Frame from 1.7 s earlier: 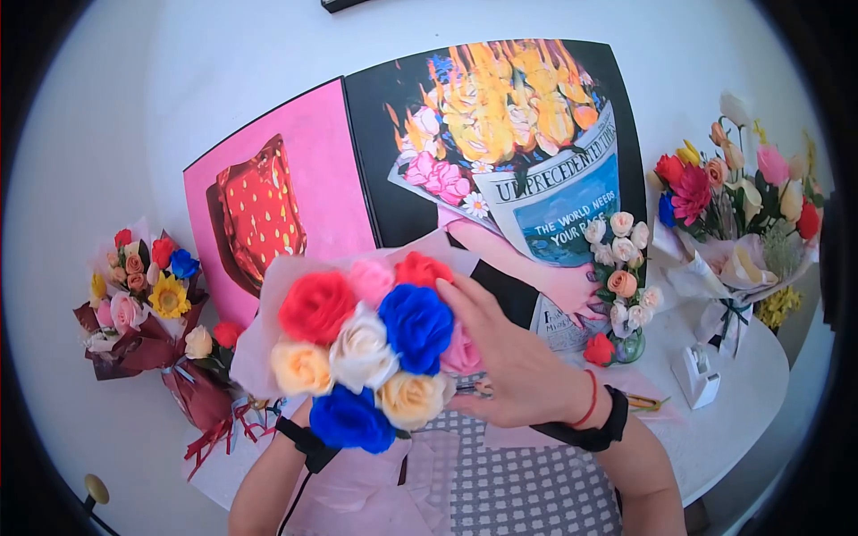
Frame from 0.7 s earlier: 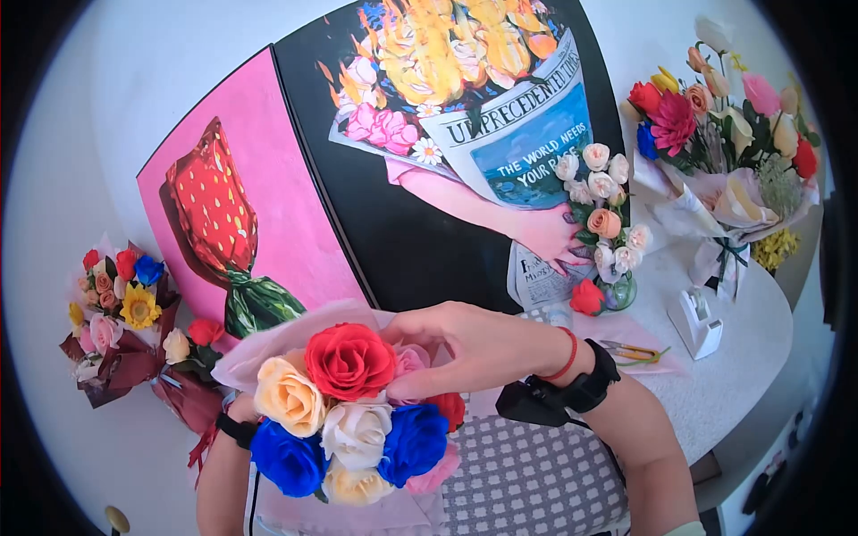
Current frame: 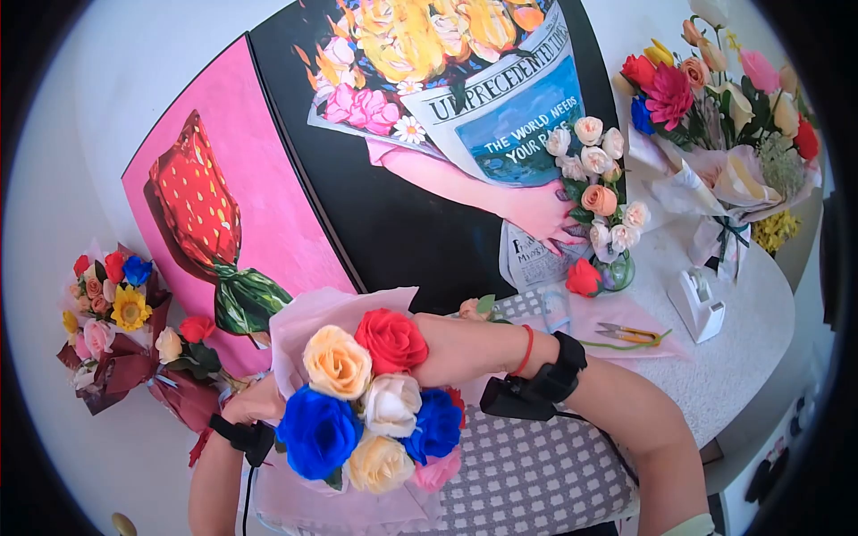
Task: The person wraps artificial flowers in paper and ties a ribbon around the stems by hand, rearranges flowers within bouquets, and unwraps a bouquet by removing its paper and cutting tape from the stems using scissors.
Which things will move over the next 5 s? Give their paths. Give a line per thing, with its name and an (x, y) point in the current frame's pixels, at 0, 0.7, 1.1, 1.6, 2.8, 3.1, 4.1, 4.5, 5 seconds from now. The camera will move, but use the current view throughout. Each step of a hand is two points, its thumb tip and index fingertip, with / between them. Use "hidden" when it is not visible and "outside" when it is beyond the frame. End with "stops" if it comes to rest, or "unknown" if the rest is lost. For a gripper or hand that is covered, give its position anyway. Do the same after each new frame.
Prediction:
multicolored rose bouquet in pale pink paper: (365, 386) (384, 356) (387, 358) (353, 366) (319, 363) (299, 332) (344, 310) (330, 310) (308, 331)
left hand: (312, 416)/(323, 384) (334, 395)/(339, 368) (331, 400)/(336, 379) (328, 408)/(325, 357) (330, 420)/(318, 378) (343, 387)/(329, 348) (392, 382)/(375, 349) (380, 382)/(365, 351) (359, 401)/(349, 370)
right hand: (386, 388)/(368, 358) (413, 337)/(398, 332) (415, 342)/(398, 331) (410, 339)/(395, 343) (371, 431)/(356, 275) (367, 404)/(390, 247) (376, 388)/(365, 365) (359, 394)/(351, 362) (365, 357)/(346, 335)

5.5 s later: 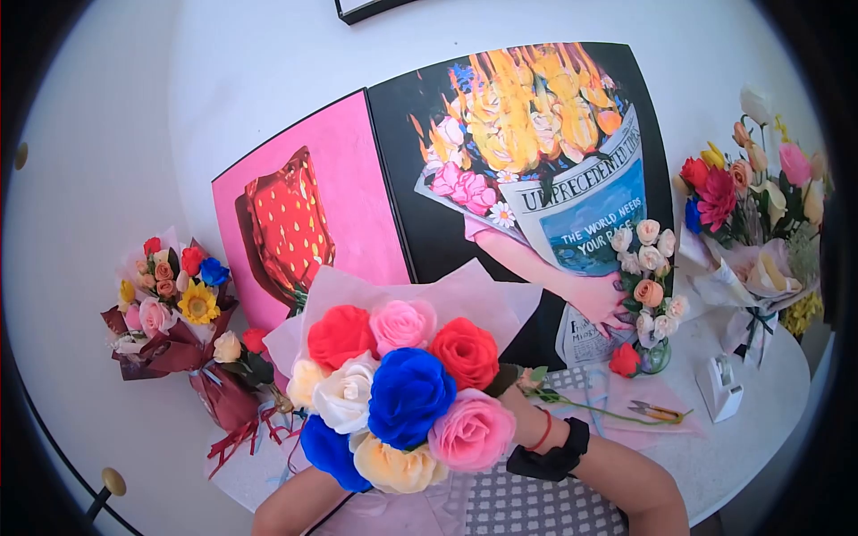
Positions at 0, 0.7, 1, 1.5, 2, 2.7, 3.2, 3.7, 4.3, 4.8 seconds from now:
multicolored rose bouquet in pale pink paper: (397, 382) (404, 380) (407, 372) (408, 365) (347, 307) (397, 287) (424, 292) (426, 298) (457, 288) (454, 279)
left hand: (402, 453)/(401, 430) (409, 449)/(409, 428) (423, 443)/(421, 424) (440, 421)/(439, 403) (429, 373)/(439, 374) (418, 355)/(411, 334) (455, 414)/(462, 405) (444, 380)/(443, 357) (458, 374)/(452, 354) (465, 363)/(454, 342)
right hand: (443, 406)/(432, 384) (456, 400)/(440, 386) (445, 429)/(455, 387) (463, 409)/(471, 372) (420, 411)/(435, 362) (432, 405)/(423, 388) (452, 393)/(447, 386) (450, 394)/(450, 398) (453, 386)/(447, 375) (445, 381)/(451, 370)

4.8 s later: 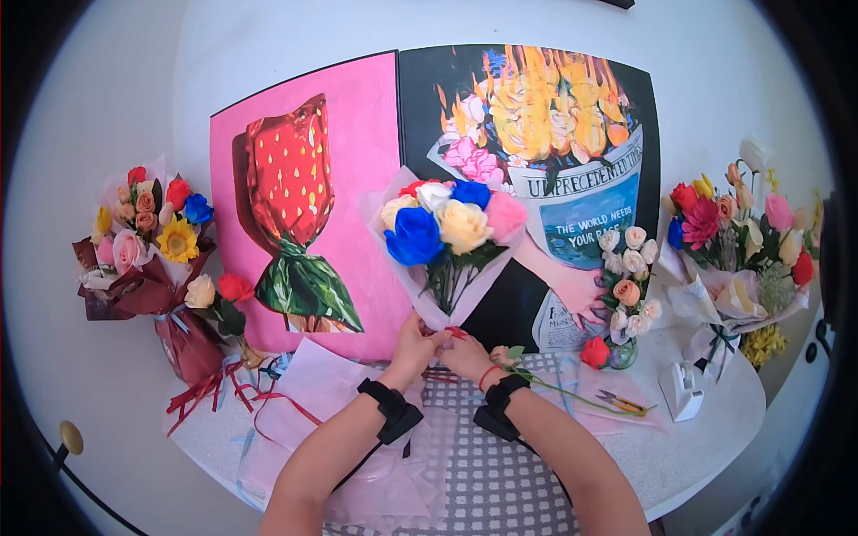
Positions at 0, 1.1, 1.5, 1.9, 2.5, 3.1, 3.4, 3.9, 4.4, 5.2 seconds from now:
multicolored rose bouquet in pale pink paper: (449, 249) (464, 254) (434, 233) (478, 349) (491, 391) (491, 385) (522, 372) (534, 365) (535, 352) (535, 332)
left hand: (450, 332)/(441, 310) (462, 328)/(454, 311) (456, 332)/(456, 304) (380, 306)/(427, 326) (394, 353)/(413, 361) (404, 392)/(415, 395) (422, 385)/(415, 396) (425, 380)/(415, 390) (416, 350)/(410, 372) (452, 419)/(433, 445)
right hand: (427, 349)/(432, 339) (444, 356)/(457, 349) (477, 341)/(472, 329) (568, 375)/(562, 366) (543, 371)/(536, 354) (539, 363)/(535, 348) (560, 373)/(556, 359) (573, 364)/(570, 351) unknown

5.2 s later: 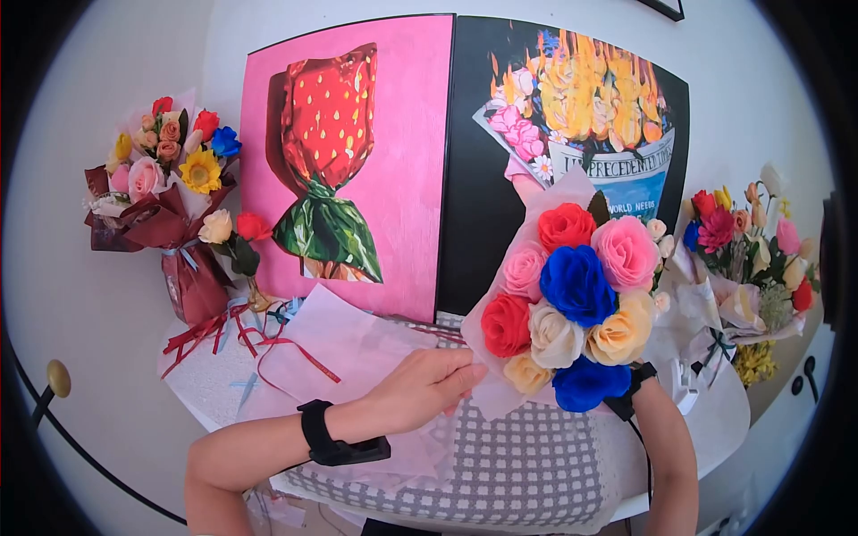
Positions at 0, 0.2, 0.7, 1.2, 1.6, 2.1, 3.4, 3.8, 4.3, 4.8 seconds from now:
multicolored rose bouquet in pale pink paper: (563, 297) (556, 299) (537, 320) (519, 335) (505, 331) (546, 270) (494, 252) (497, 233) (448, 225) (353, 211)
left hand: (486, 369)/(462, 396) (476, 369)/(456, 394) (479, 288)/(460, 293) (481, 210)/(478, 218) (484, 171)/(482, 163) (458, 335)/(441, 356) (462, 309)/(461, 279) (465, 308)/(462, 297) (422, 279)/(424, 262) (343, 269)/(346, 251)
right hand: (585, 315)/(582, 303) (583, 338)/(580, 326) (565, 323)/(562, 309) (562, 331)/(557, 315) (562, 332)/(557, 317) (583, 303)/(582, 289) (453, 309)/(462, 287) (445, 316)/(447, 294) (445, 311)/(455, 291) (452, 306)/(451, 298)

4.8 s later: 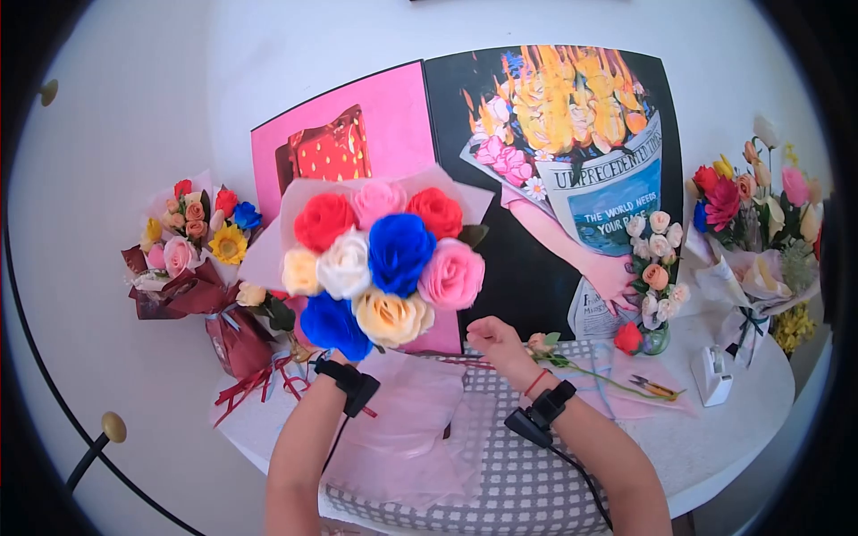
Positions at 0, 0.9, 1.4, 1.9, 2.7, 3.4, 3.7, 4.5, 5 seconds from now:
multicolored rose bouquet in pale pink paper: (373, 261) (386, 281) (402, 306) (422, 281) (459, 280) (456, 282) (453, 283) (411, 303) (392, 283)
right hand: (467, 336)/(468, 329) (467, 321)/(470, 317) (460, 330)/(459, 320) (485, 299)/(487, 288) (523, 280)/(515, 277) (519, 282)/(513, 283) (517, 285)/(512, 284) (498, 322)/(496, 299) (511, 291)/(512, 273)

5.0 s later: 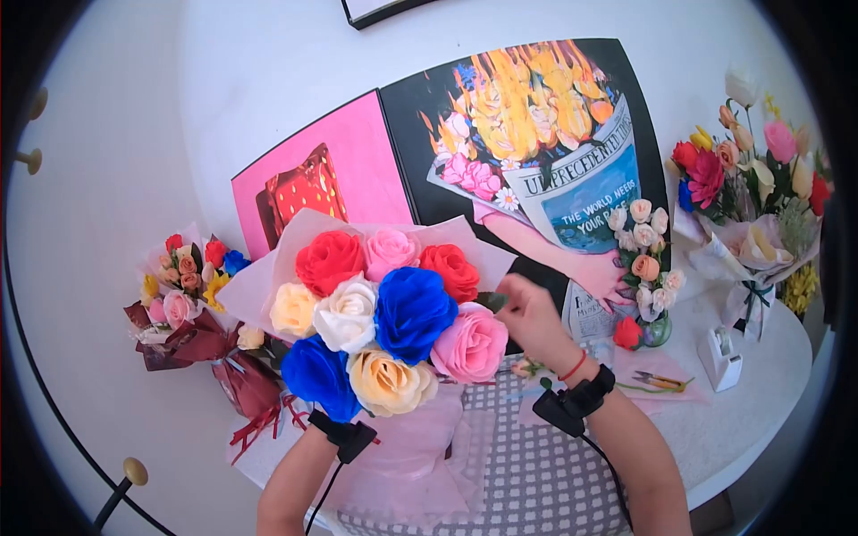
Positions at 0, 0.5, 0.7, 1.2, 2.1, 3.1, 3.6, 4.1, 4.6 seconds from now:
multicolored rose bouquet in pale pink paper: (375, 315) (420, 250) (430, 268) (442, 394) (442, 391) (444, 389) (476, 412) (459, 398) (459, 398)
left hand: (382, 349)/(384, 332) (442, 325)/(463, 325) (438, 347)/(462, 360) (429, 429)/(437, 425) (507, 416)/(494, 407) (507, 421)/(504, 416) (449, 368)/(443, 368) (206, 263)/(210, 265) (171, 260)/(168, 261)
right hand: (486, 310)/(486, 292) (452, 359)/(447, 330) (465, 349)/(454, 340) (502, 409)/(508, 409) (514, 398)/(519, 396) (512, 450)/(519, 431) (526, 433)/(534, 414) (550, 429)/(558, 401) (544, 429)/(551, 407)

